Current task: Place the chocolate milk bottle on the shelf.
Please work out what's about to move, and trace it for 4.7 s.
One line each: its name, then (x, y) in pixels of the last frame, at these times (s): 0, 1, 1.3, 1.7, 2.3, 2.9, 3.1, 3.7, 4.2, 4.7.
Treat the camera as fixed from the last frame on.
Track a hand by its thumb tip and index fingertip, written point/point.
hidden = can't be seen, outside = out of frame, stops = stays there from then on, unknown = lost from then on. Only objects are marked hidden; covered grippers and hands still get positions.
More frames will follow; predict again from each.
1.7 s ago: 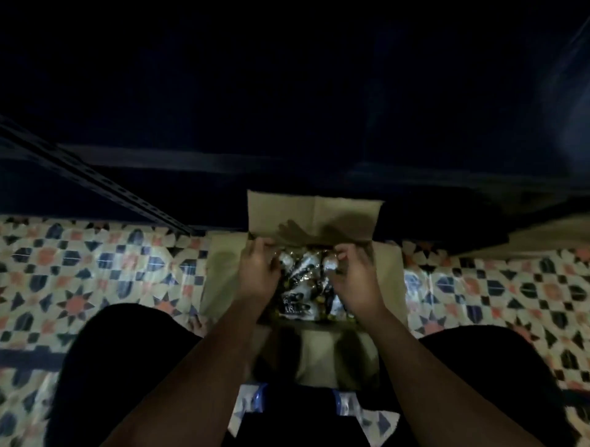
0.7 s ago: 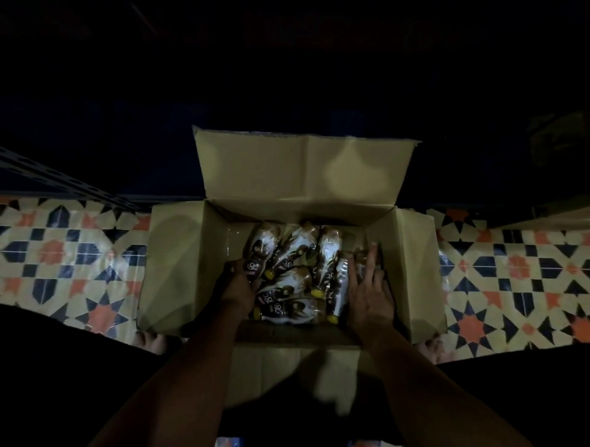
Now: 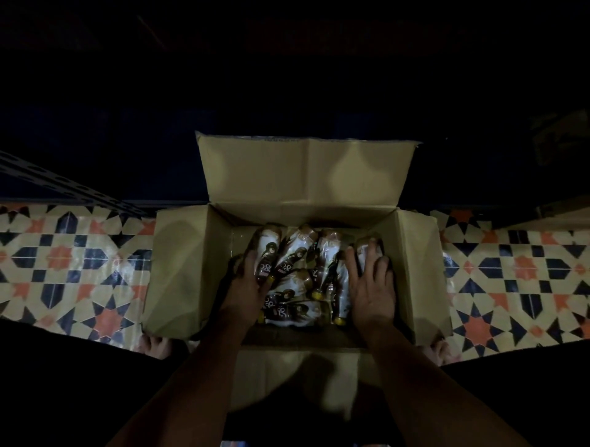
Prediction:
yellow-capped brown drink bottle: (265, 253) (242, 255) (211, 248) hidden hidden hidden hidden hidden hidden hidden
yellow-capped brown drink bottle: (367, 258) (366, 257) (422, 248) hidden hidden hidden hidden hidden hidden hidden
left hand: (268, 278)/(255, 252) (262, 264)/(253, 246) (245, 203)/(220, 196) unknown
right hand: (353, 290)/(356, 244) (354, 270)/(357, 245) (426, 248)/(429, 209) unknown

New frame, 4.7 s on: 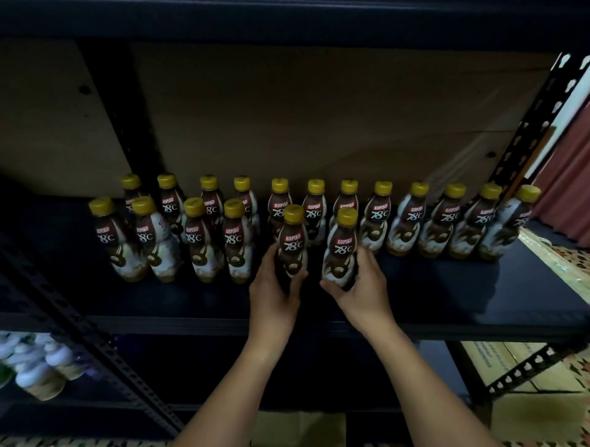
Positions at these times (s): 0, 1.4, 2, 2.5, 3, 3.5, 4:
yellow-capped brown drink bottle: (293, 245) (280, 241) stops
yellow-capped brown drink bottle: (341, 249) (315, 241) stops
left hand: (304, 271)/(283, 240) (286, 271)/(264, 246) (285, 271)/(266, 247) (286, 270)/(266, 247) (269, 315)/(261, 308) outside outside
right hand: (322, 283)/(342, 241) (301, 275)/(325, 234) (303, 273)/(326, 237) (304, 274)/(327, 238) (317, 324)/(328, 309) outside outside

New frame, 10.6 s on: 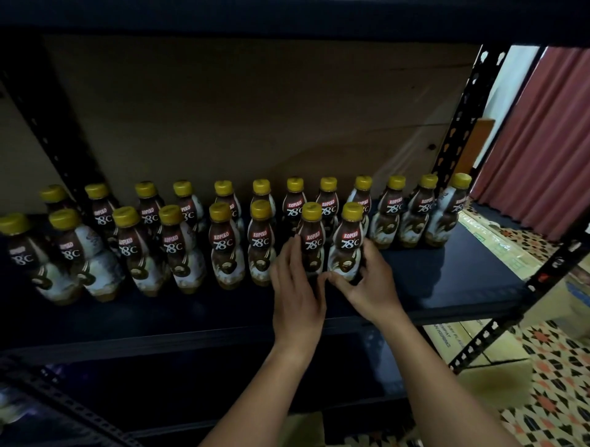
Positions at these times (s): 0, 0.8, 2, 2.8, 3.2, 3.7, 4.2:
yellow-capped brown drink bottle: (312, 242) (301, 244) (301, 244) (298, 242) stops
yellow-capped brown drink bottle: (347, 244) (345, 243) (335, 240) stops
left hand: (324, 274)/(296, 237) (272, 228)/(280, 202) (266, 237)/(280, 203) (301, 229)/(308, 202) (301, 229)/(309, 199) (292, 242)/(299, 201) (245, 430)/(252, 414)
right hand: (325, 274)/(344, 239) (329, 274)/(342, 239) (320, 271)/(335, 231) (321, 270)/(337, 227) (320, 269)/(337, 229) (332, 268)/(362, 233) (282, 429)/(288, 408)

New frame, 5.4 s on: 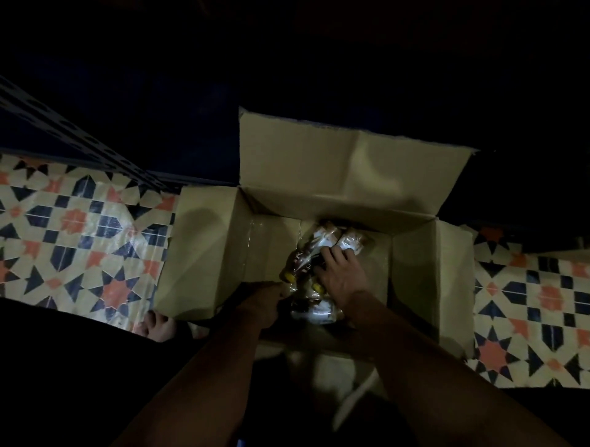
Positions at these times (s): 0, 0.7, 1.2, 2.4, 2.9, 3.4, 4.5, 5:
yellow-capped brown drink bottle: (313, 311) (317, 289) (312, 273) hidden hidden hidden hidden hidden
yellow-capped brown drink bottle: (339, 256) (375, 245) (370, 267) hidden hidden hidden hidden hidden
left hand: (281, 304)/(287, 294) (308, 284)/(304, 280) (318, 261)/(317, 251) unknown
right hand: (329, 280)/(319, 261) (357, 247)/(380, 235) (367, 267)/(386, 251) unknown

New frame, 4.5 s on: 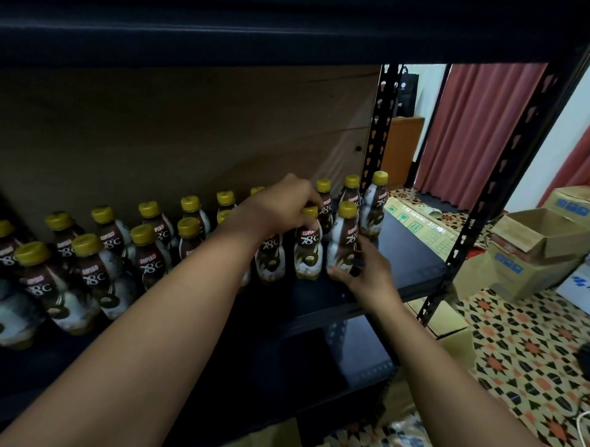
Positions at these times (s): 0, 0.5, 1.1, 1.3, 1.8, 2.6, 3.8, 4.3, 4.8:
yellow-capped brown drink bottle: (343, 241) (333, 235) (332, 234) (333, 234) (332, 234) (332, 233) hidden hidden hidden
left hand: (316, 225)/(323, 200) (310, 223)/(314, 199) (309, 221)/(314, 198) (309, 221)/(315, 197) (311, 220)/(317, 196) (300, 231)/(307, 193) outside outside outside
right hand: (327, 269)/(344, 234) (320, 258)/(337, 229) (319, 260)/(338, 230) (318, 260)/(338, 230) (318, 260)/(337, 231) (325, 273)/(361, 232) outside outside outside

